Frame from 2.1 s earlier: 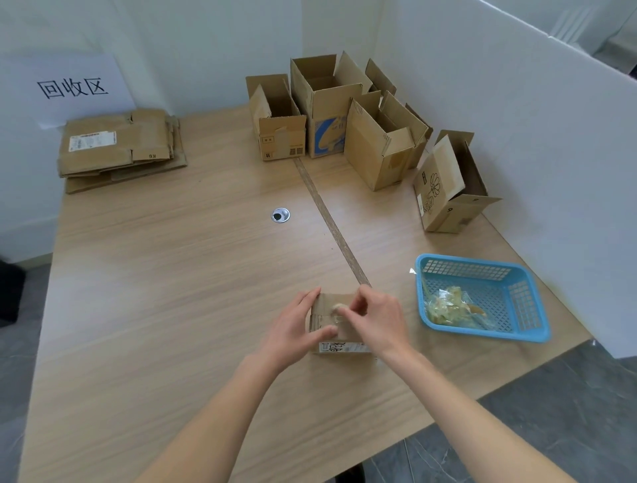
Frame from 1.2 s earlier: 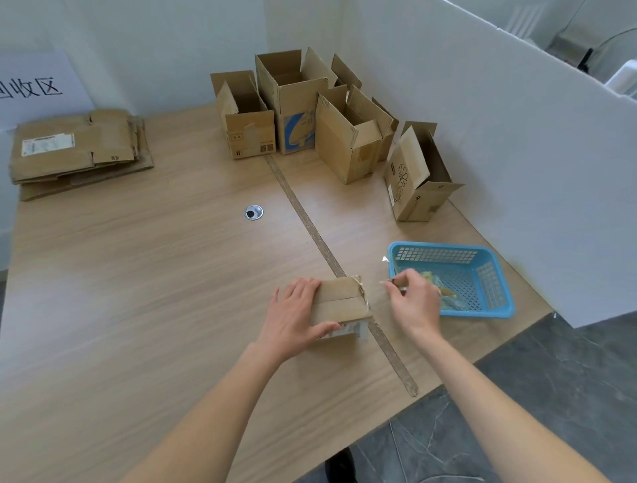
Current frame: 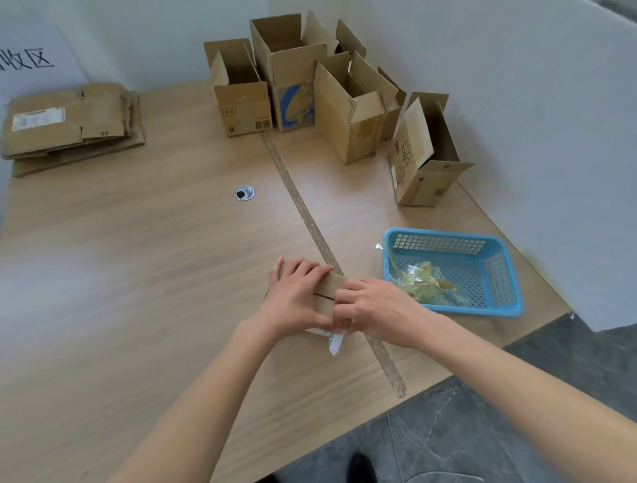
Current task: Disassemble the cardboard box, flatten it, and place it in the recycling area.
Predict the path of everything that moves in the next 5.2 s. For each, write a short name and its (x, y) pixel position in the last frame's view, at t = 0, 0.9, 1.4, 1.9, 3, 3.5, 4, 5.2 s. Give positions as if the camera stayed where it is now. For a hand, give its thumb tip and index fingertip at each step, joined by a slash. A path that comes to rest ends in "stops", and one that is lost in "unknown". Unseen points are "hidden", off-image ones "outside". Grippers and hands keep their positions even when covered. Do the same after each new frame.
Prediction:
small cardboard box with shipping label: (326, 299) (327, 298) (325, 299) (324, 295) (336, 289) (334, 295) (335, 297) (339, 301)
strip of clear tape with label scrap: hidden (355, 282) (358, 279) (360, 277) (365, 286) (380, 291) (363, 267) (431, 281)
left hand: (346, 327)/(330, 264) (344, 311)/(328, 251) (343, 307)/(326, 252) (345, 303)/(324, 249) (358, 297)/(331, 247) (355, 306)/(332, 254) (356, 312)/(336, 261) (358, 318)/(340, 265)
right hand: (345, 330)/(345, 325) (359, 312)/(359, 311) (358, 312)/(363, 311) (396, 312)/(406, 317) (363, 303)/(367, 305) (387, 282)/(388, 289) (356, 283)/(363, 264) (432, 271)/(430, 252)

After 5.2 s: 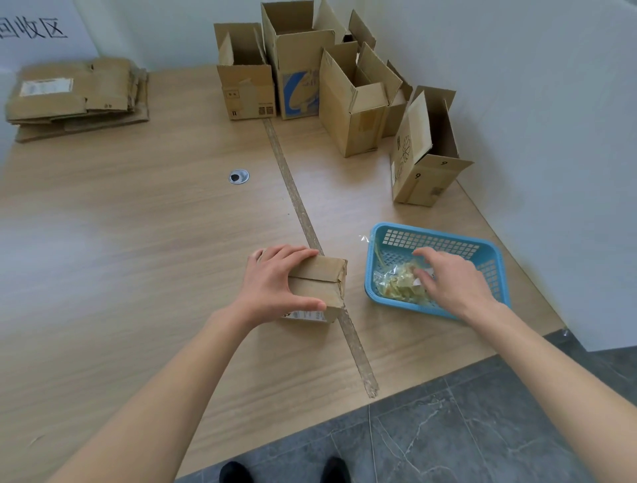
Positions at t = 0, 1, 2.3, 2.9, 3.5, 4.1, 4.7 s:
small cardboard box with shipping label: (312, 288) (301, 291) (275, 295) (271, 313) (273, 310) (267, 317) (259, 321)
left hand: (327, 305)/(318, 252) (297, 272)/(262, 260) (279, 355)/(267, 290) (275, 316)/(265, 299) (275, 316)/(265, 286) (254, 323)/(203, 309) (230, 353)/(188, 320)
right hand: (416, 268)/(416, 249) (311, 275)/(340, 270) (309, 287)/(305, 262) (290, 305)/(292, 272) (290, 307)/(292, 271) (287, 310)/(308, 264) (296, 313)/(314, 266)

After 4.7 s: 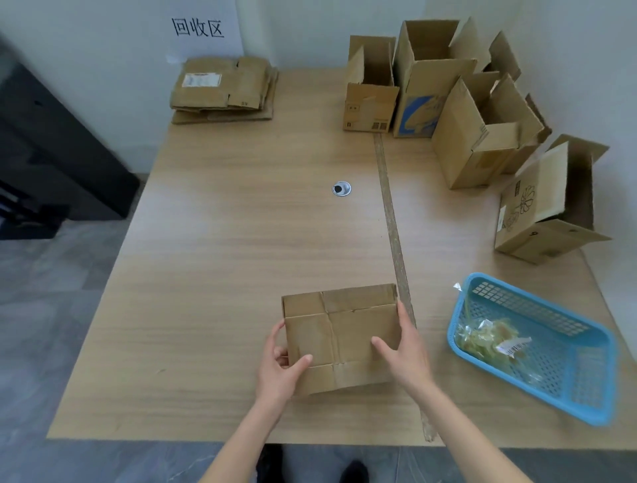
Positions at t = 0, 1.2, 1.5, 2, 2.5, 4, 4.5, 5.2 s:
small cardboard box with shipping label: (341, 338) outside outside outside (135, 67) (239, 125) (221, 83) (218, 76)
left hand: (313, 358)/(284, 320) outside outside outside outside (190, 86)/(195, 74) (139, 28)/(144, 6) outside
right hand: (375, 339)/(401, 300) outside outside outside (47, 18)/outside (214, 84)/(226, 77) (169, 40)/(185, 23) outside

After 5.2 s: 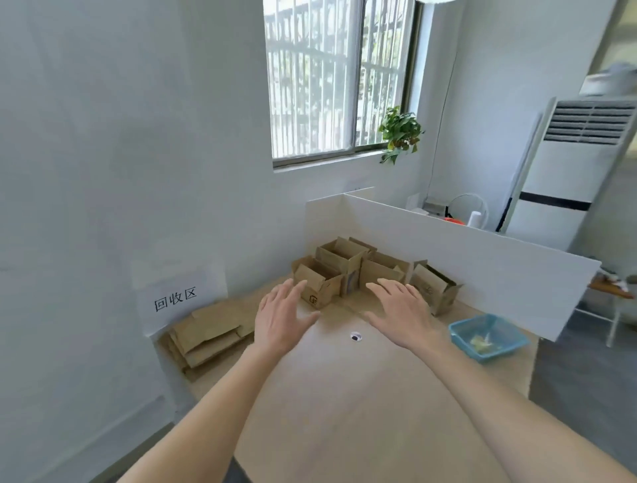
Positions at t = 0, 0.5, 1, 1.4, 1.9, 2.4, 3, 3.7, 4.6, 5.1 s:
cardboard box with flower print: (434, 288) (434, 288) (434, 288) (434, 288) (434, 288) (425, 278) (444, 280) (431, 284) (415, 358) (428, 382)
left hand: (320, 309)/(302, 277) (511, 333)/(479, 291) (537, 301)/(511, 274) (496, 287)/(475, 271) (453, 298)/(436, 289) (438, 301)/(423, 291) (439, 298)/(423, 287) (441, 303)/(423, 274) (410, 340)/(391, 337) (439, 374)/(404, 365)
right hand: (365, 310)/(368, 282) (561, 343)/(552, 308) (572, 310)/(566, 286) (513, 291)/(508, 274) (458, 296)/(462, 277) (434, 289)/(441, 276) (456, 289)/(461, 270) (462, 280)/(464, 252) (446, 352)/(431, 328) (445, 352)/(441, 350)

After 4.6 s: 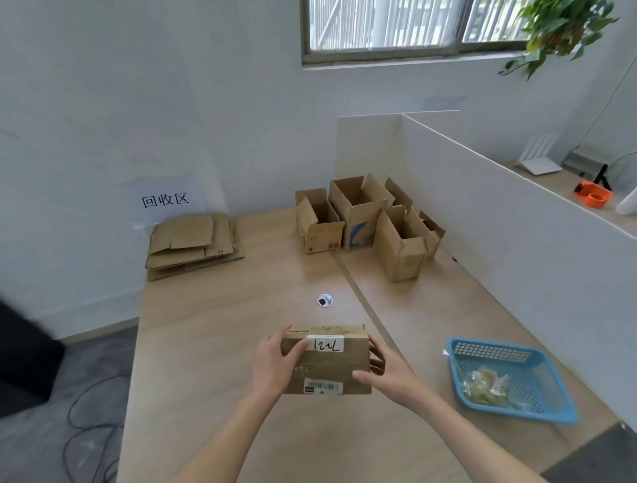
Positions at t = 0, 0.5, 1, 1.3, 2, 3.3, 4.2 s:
cardboard box with flower print: (326, 361) (336, 396) (318, 414) (319, 410) stops
left hand: (305, 339)/(291, 323) (330, 400)/(305, 363) (357, 441)/(339, 374) (364, 424)/(337, 379) (364, 422)/(335, 374) (372, 421)/(336, 376) (372, 420)/(336, 376)
right hand: (353, 378)/(357, 335) (363, 375)/(367, 368) (353, 411)/(357, 400) (368, 405)/(364, 390) (366, 409)/(361, 387) (362, 388)/(364, 390) (368, 418)/(360, 395)

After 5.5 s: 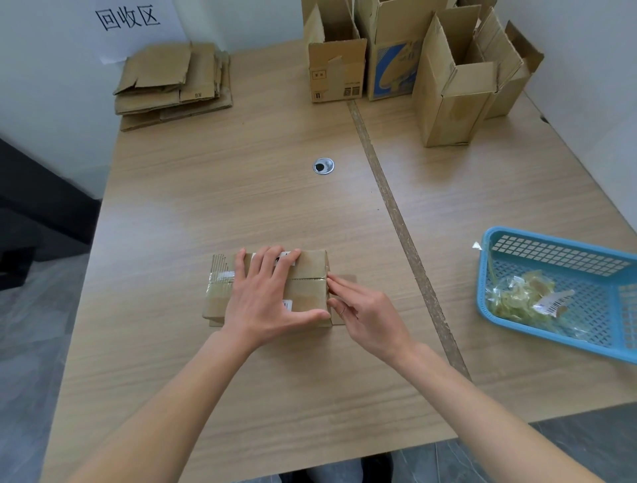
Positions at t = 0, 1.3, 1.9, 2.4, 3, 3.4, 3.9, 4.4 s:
cardboard box with flower print: (269, 288) (270, 286) (284, 284) (316, 285) (316, 259) stops
left hand: (328, 313)/(295, 254) (329, 310)/(294, 254) (344, 264)/(296, 231) (312, 258)/(266, 240) (331, 256)/(341, 238) (342, 249)/(343, 233) stops
right hand: (332, 298)/(329, 277) (326, 296)/(330, 271) (336, 288)/(338, 259) (334, 264)/(343, 237) (353, 276)/(372, 249) (360, 291)/(374, 270) (365, 284)/(367, 282) (388, 280)/(387, 283)

